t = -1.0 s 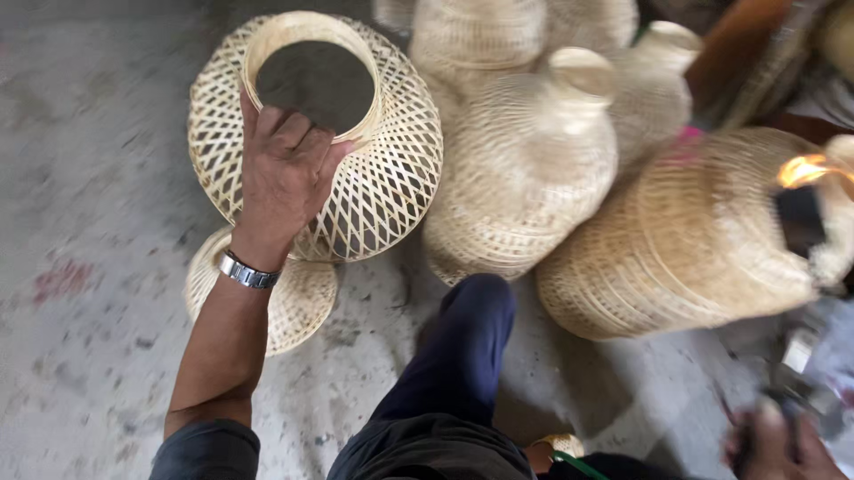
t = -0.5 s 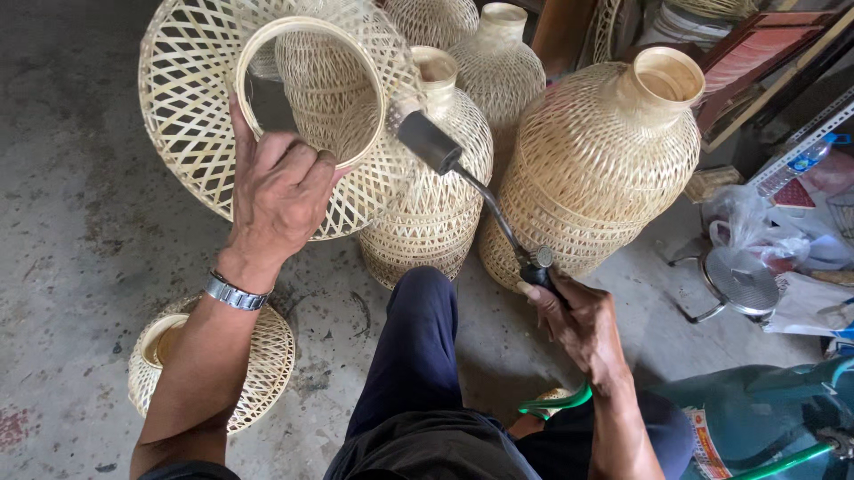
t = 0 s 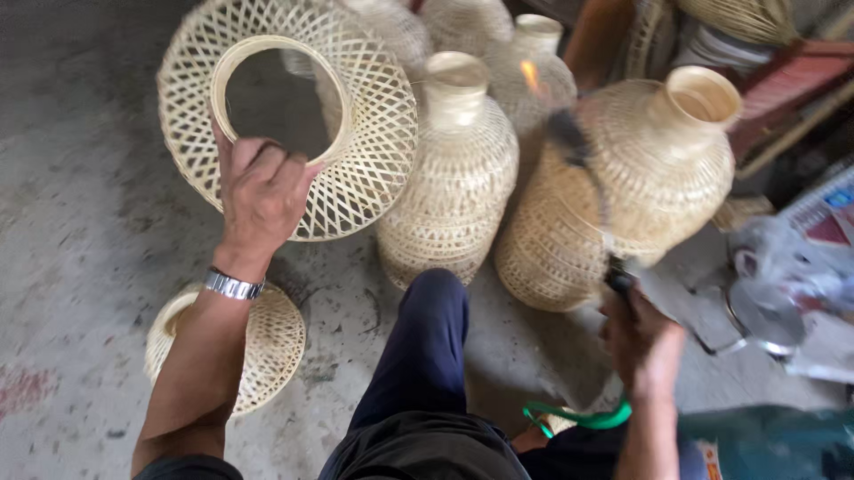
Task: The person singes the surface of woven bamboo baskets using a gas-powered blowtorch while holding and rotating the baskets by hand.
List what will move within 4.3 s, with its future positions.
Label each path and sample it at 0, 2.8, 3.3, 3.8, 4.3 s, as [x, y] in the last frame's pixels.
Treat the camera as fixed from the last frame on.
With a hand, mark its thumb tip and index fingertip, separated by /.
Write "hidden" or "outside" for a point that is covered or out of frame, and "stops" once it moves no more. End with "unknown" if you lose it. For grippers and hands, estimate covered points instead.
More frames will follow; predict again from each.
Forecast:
woven bamboo basket: [287, 115] [222, 335] stops
gas blowtorch with green hose: [604, 227] hidden [787, 325] [849, 327] [853, 340]
left hand: [323, 171]/[306, 160] [217, 300]/[215, 297] [213, 287]/[204, 275] [216, 277]/[208, 295] [226, 279]/[216, 294]
right hand: [613, 293]/[613, 288] [686, 324]/[680, 343] [773, 368]/[757, 391] [796, 395]/[776, 405] [800, 404]/[778, 413]

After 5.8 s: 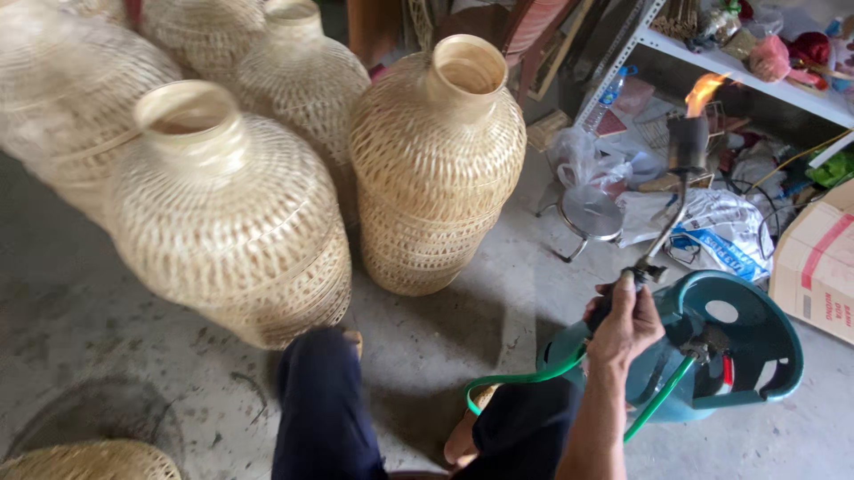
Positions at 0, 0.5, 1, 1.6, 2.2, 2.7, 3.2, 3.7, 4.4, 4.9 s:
gas blowtorch with green hose: [663, 237] [652, 221] [634, 217] [440, 161] [360, 119] [264, 79] [317, 121] [353, 72] [184, 31] [253, 105]
left hand: [317, 398]/[313, 406] [336, 354]/[330, 364] [342, 340]/[335, 353] [354, 287]/[343, 270] [353, 334]/[343, 305] [354, 336]/[347, 310] stops
right hand: [628, 279]/[614, 287] [618, 259]/[608, 262] [606, 256]/[599, 257] [465, 206]/[469, 185] [403, 157]/[411, 143] [306, 103]/[312, 86] [351, 148]/[373, 134] [389, 74]/[410, 91] [229, 28]/[270, 44] [283, 95]/[337, 101]

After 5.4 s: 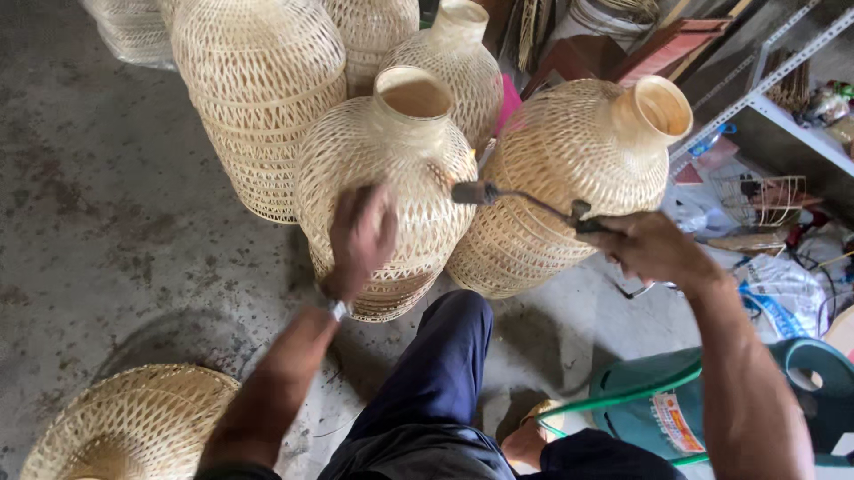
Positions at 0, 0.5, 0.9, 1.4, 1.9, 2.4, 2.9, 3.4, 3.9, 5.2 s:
woven bamboo basket: [390, 167] [398, 156] [402, 134] [404, 165] [425, 55] [531, 33] [602, 57] [600, 55] [578, 58] [547, 52]
gas blowtorch with green hose: [547, 208] [661, 269] [703, 330] [708, 337] [728, 343] [624, 271] [665, 288] [699, 293] [652, 282] [655, 263]
left hand: [389, 201]/[383, 176] [436, 128]/[427, 108] [423, 100]/[404, 81] [417, 123]/[401, 103] outside outside [520, 63]/[519, 13] [549, 74]/[533, 28] [529, 79]/[506, 46] [480, 69]/[463, 43]
right hand: [587, 237]/[581, 236] [685, 330]/[681, 350] [707, 394]/[691, 406] [707, 401]/[696, 395] [712, 400]/[701, 392] [626, 360]/[640, 338] [644, 371]/[655, 349] [651, 369]/[664, 350] [630, 363]/[653, 338] [636, 344]/[652, 318]

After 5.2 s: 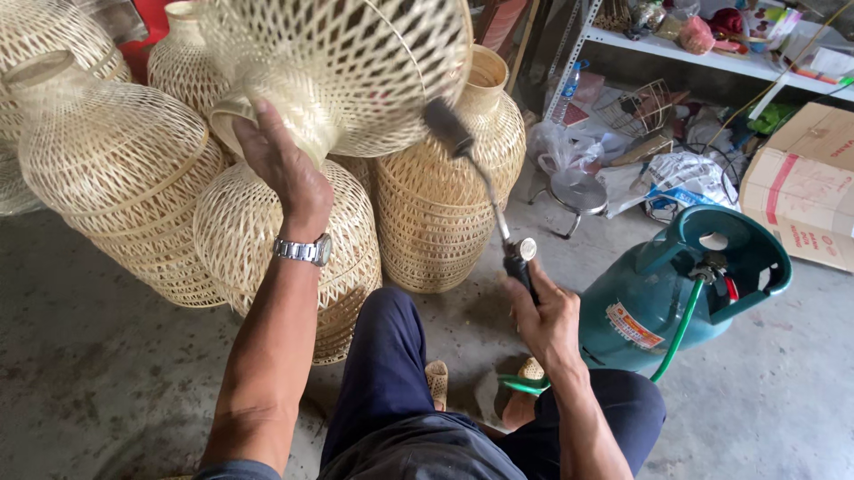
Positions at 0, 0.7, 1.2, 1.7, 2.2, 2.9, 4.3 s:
woven bamboo basket: [334, 77] [303, 69] [302, 64] [306, 74] [312, 70] [307, 61] [325, 45]
gas blowtorch with green hose: [496, 209] [474, 205] [480, 209] [488, 190] [483, 210] [518, 205] [550, 162]
left hand: [264, 114]/[254, 98] [261, 116]/[234, 92] [231, 118]/[221, 92] [253, 112]/[245, 95] [270, 113]/[244, 95] [310, 138]/[299, 108] [315, 158]/[315, 172]
right hand: [509, 282]/[517, 255] [503, 281]/[510, 257] [510, 274]/[515, 248] [502, 272]/[513, 245] [503, 290]/[515, 258] [536, 276]/[540, 255] [564, 249]/[578, 221]

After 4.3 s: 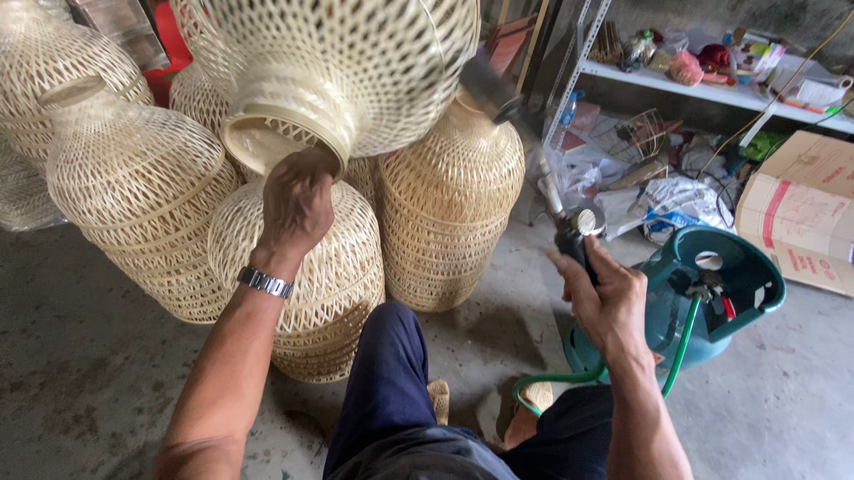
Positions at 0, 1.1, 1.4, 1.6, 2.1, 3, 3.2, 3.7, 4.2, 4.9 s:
woven bamboo basket: [336, 73] [344, 76] [359, 80] [367, 82] [336, 122] [312, 126] [305, 112] [314, 106] [337, 115] [439, 176]
gas blowtorch with green hose: [547, 180] [594, 107] [540, 129] [595, 90] [646, 125] [573, 212] [566, 226] [563, 218] [602, 199] [666, 164]
left hand: [325, 177]/[324, 190] [307, 177]/[319, 152] [318, 182]/[321, 167] [302, 166]/[333, 152] [209, 117]/[206, 80] [224, 153]/[221, 137] [218, 148]/[215, 124] [221, 129]/[210, 111] [235, 117]/[233, 101] [344, 183]/[350, 169]
right hand: [562, 262]/[575, 236] [628, 185]/[644, 147] [596, 202]/[615, 163] [626, 178]/[636, 148] [689, 200]/[682, 204] [621, 267]/[616, 255] [615, 283]/[608, 269] [619, 284]/[610, 271] [655, 261]/[643, 243] [663, 236]/[660, 258]

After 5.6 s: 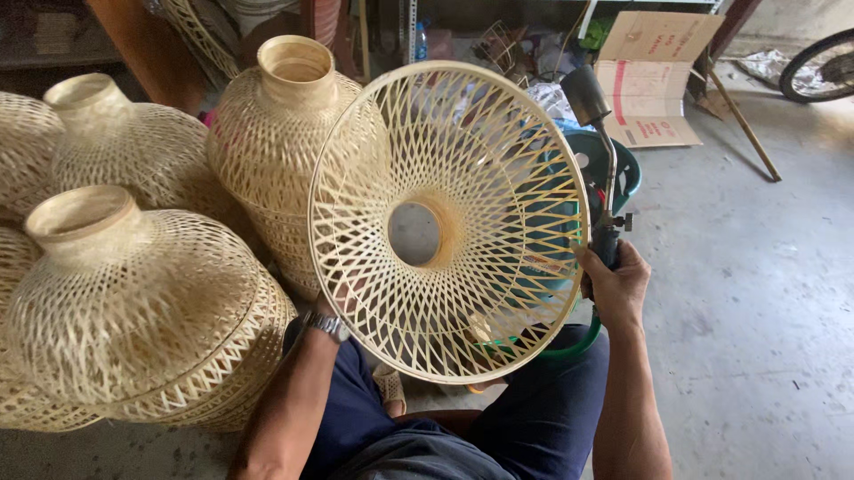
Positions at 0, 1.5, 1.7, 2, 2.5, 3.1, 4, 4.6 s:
woven bamboo basket: [447, 223] [451, 232] [441, 219] [427, 193] [425, 138] [440, 130] [451, 134] [471, 138]
gas blowtorch with green hose: [610, 180] [486, 226] [522, 215] [535, 232] [515, 259] [476, 244] [501, 246] [456, 204]
left hand: [351, 258]/[379, 240] [364, 257]/[356, 246] [358, 251]/[344, 235] [353, 243]/[338, 220] [344, 203]/[311, 170] [336, 181]/[315, 152] [313, 165]/[292, 141] [311, 172]/[289, 147]
right hand: [578, 248]/[588, 254] [495, 279]/[504, 269] [510, 276]/[524, 260] [530, 284]/[543, 277] [532, 314]/[548, 295] [508, 288]/[516, 271] [527, 305]/[540, 273] [482, 279]/[483, 256]

